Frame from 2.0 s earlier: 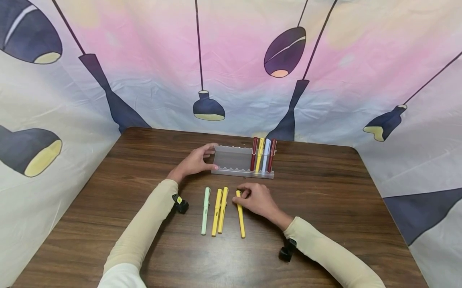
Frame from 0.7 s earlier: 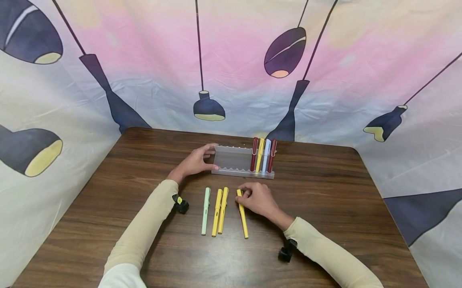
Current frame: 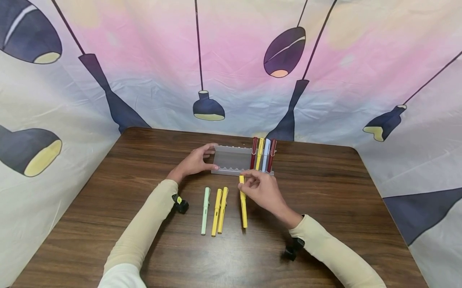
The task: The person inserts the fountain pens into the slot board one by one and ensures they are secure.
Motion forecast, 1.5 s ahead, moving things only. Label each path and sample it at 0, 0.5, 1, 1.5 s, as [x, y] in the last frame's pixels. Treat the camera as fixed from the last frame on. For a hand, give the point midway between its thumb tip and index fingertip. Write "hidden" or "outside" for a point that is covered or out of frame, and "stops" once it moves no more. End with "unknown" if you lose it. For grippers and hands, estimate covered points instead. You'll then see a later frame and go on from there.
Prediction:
yellow fountain pen: [243, 202] [245, 191] [246, 178] [247, 165]
right hand: [234, 182] [236, 172] [241, 161] [243, 150]

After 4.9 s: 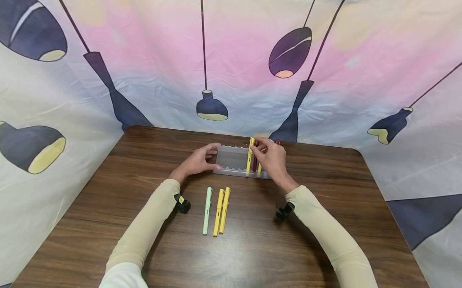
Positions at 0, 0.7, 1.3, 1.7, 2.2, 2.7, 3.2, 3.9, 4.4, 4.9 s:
yellow fountain pen: [224, 210] [224, 210] [224, 210] [224, 210] [225, 211] [226, 210] [229, 211] [232, 210] [235, 206] [239, 198]
right hand: [247, 143] [239, 161] [226, 180] [221, 189] [219, 192] [218, 194] [221, 193] [222, 192] [226, 187] [229, 178]

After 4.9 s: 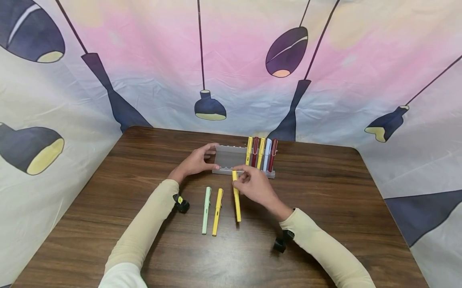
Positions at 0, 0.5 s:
yellow fountain pen: [237, 197] [239, 181]
right hand: [228, 177] [231, 163]

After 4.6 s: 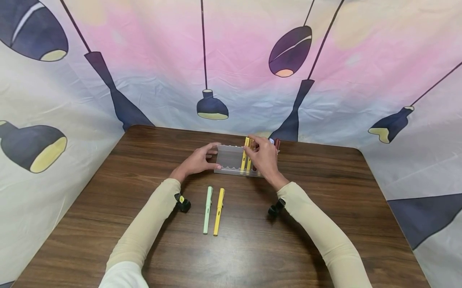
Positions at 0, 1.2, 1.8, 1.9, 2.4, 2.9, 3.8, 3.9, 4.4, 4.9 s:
yellow fountain pen: [219, 211] [219, 211] [219, 211] [219, 211] [219, 212] [219, 211] [227, 209] [229, 207] [239, 201] [246, 189]
right hand: [240, 141] [228, 172] [217, 188] [216, 189] [213, 192] [212, 193] [219, 190] [221, 189] [232, 181] [239, 170]

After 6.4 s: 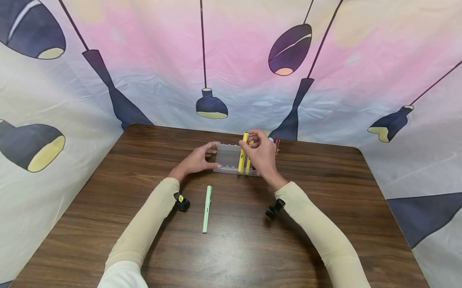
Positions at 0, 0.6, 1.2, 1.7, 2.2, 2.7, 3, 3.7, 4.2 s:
right hand: [238, 137] [234, 137] [232, 141] [231, 141] [232, 140] [232, 139] [235, 142] [239, 162] [230, 180]

